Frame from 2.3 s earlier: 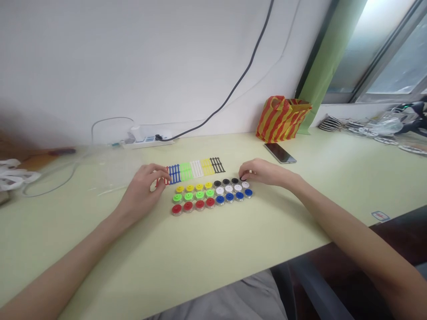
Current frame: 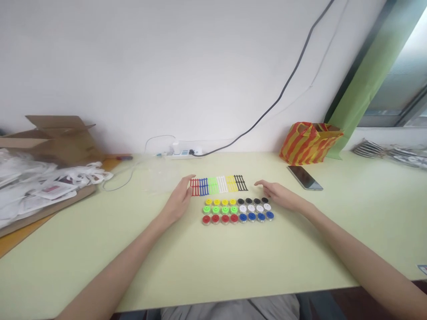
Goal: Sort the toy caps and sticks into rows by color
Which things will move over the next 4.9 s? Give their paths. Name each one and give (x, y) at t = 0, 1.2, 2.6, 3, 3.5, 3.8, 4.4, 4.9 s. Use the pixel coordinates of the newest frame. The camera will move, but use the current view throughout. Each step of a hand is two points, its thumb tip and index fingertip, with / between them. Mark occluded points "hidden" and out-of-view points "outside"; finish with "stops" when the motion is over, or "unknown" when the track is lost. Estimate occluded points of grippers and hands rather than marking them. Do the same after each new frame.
black round toy cap: (265, 200) (265, 200) (267, 193) (265, 192) (226, 184) (211, 185) (203, 182) (205, 185)
left hand: (191, 187)/(196, 178) (199, 192)/(204, 186) (202, 192)/(203, 179) (201, 194)/(204, 182) (215, 188)/(220, 179) (213, 183)/(214, 182) (209, 187)/(205, 182) (211, 191)/(208, 185)
right hand: (269, 195)/(255, 188) (260, 185)/(254, 181) (267, 196)/(266, 193) (264, 197)/(263, 194) (223, 191)/(224, 178) (230, 180)/(229, 176) (245, 180)/(244, 179) (245, 180)/(243, 181)

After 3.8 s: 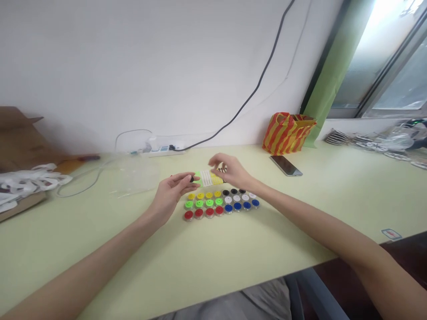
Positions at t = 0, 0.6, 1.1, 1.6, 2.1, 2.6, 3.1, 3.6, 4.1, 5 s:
black toy stick: (230, 175) (230, 175) (229, 175) (235, 171) (218, 161) (229, 170) (233, 158) (232, 166) stops
left hand: (193, 175)/(196, 175) (189, 181)/(185, 177) (192, 185)/(189, 179) (195, 188)/(193, 182) (199, 191)/(196, 184) stops
right hand: (213, 172)/(212, 167) (229, 172)/(228, 172) (229, 173)/(228, 174) (237, 169)/(236, 172) (226, 162)/(226, 163) (233, 170)/(230, 174) (235, 166)/(230, 163) (225, 173)/(226, 175) stops

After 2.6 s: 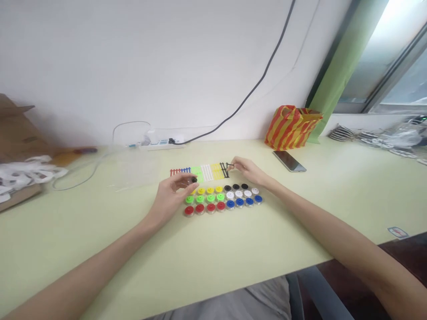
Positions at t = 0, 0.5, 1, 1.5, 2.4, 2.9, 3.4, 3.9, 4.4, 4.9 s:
black round toy cap: (194, 180) (194, 179) (194, 179) (194, 178) (195, 178) (195, 179) (195, 178) (196, 180) (204, 187) (208, 188)
black toy stick: (232, 164) (235, 152) (234, 160) (234, 161) (235, 161) (235, 162) (235, 162) (238, 145) (215, 179) (210, 187)
left hand: (199, 184)/(196, 179) (199, 184)/(196, 178) (200, 184)/(196, 178) (199, 183)/(196, 178) (200, 183)/(197, 178) (200, 184)/(197, 178) (200, 184)/(197, 178) (202, 186)/(198, 180) (210, 192)/(206, 185) (212, 196)/(209, 188)
right hand: (235, 164)/(232, 168) (236, 160)/(232, 157) (227, 168)/(228, 169) (227, 167)/(228, 169) (229, 168)/(229, 168) (229, 168)/(228, 169) (229, 168)/(228, 168) (235, 145)/(229, 150) (210, 177)/(219, 193) (211, 186)/(212, 189)

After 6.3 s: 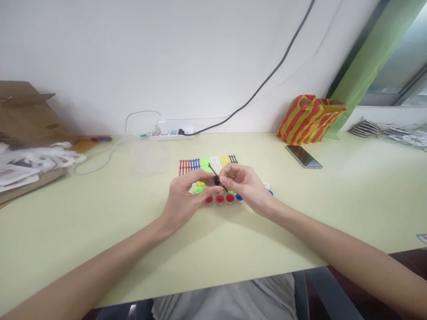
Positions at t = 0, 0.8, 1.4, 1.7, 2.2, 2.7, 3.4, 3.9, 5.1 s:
black round toy cap: (217, 180) (252, 159) stops
black toy stick: (218, 178) (252, 156) stops
yellow round toy cap: (201, 182) (201, 182) (201, 182) (201, 182) (201, 182) (201, 179) (186, 181) (183, 181) (182, 180)
left hand: (220, 189)/(216, 184) (196, 166)/(203, 159) (197, 169)/(205, 162) (195, 171)/(205, 166) (204, 179)/(205, 180) (206, 181)/(206, 181) (193, 176)/(189, 180) (184, 185)/(180, 183) (185, 184)/(183, 181)
right hand: (216, 182)/(223, 183) (254, 160)/(253, 161) (227, 178)/(226, 180) (242, 161)/(240, 164) (240, 164)/(239, 167) (239, 166)/(237, 168) (245, 161)/(243, 163) (237, 163)/(235, 165) (232, 155)/(231, 157)

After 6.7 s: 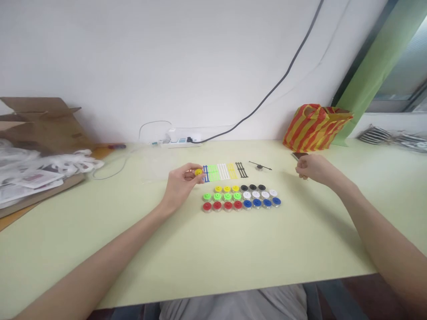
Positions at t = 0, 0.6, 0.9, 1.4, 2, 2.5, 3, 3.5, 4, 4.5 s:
yellow round toy cap: (198, 172) (210, 179) (217, 180) (221, 182) (222, 189) (218, 186) (273, 159) stops
yellow toy stick: (260, 170) (229, 170) (227, 175) (223, 184) (223, 192) (215, 187) (273, 157) stops
left hand: (208, 174)/(204, 171) (222, 183)/(217, 178) (225, 185)/(220, 181) (227, 188)/(226, 180) (219, 190)/(227, 188) (220, 190)/(222, 184) (204, 175)/(205, 157) (204, 175)/(205, 157) (204, 176)/(206, 159) (205, 176)/(207, 160)
right hand: (298, 172)/(300, 174) (226, 171)/(222, 180) (227, 177)/(231, 179) (222, 184)/(226, 184) (225, 188)/(229, 185) (219, 187)/(219, 190) (275, 156)/(274, 158) (280, 155)/(277, 158) (281, 157)/(272, 155) (275, 159)/(269, 160)

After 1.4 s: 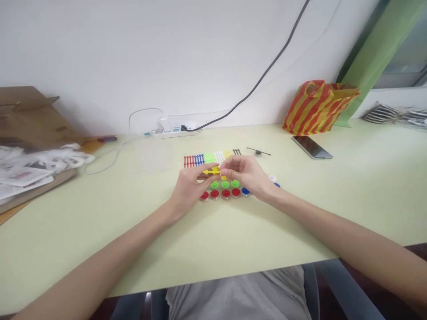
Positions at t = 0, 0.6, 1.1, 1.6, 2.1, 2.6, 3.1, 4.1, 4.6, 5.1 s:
yellow round toy cap: (216, 171) (217, 178) (212, 175) (271, 144) (270, 145) (270, 145) (269, 145) (264, 145) (261, 145) hidden
yellow toy stick: (218, 172) (218, 180) (209, 176) (271, 142) (271, 143) (271, 144) (269, 144) (255, 147) (257, 144) hidden
left hand: (222, 176)/(221, 168) (214, 179)/(222, 176) (215, 179)/(216, 173) (198, 164)/(198, 145) (198, 164)/(198, 145) (198, 165)/(199, 147) (198, 165)/(200, 148) (199, 166)/(201, 149) stops
right hand: (216, 172)/(221, 172) (220, 176)/(225, 173) (213, 176)/(214, 178) (273, 141)/(272, 143) (278, 139)/(275, 143) (279, 141)/(270, 140) (273, 144)/(267, 145) (260, 147)/(260, 149) (255, 149)/(255, 146) (258, 150)/(257, 152)

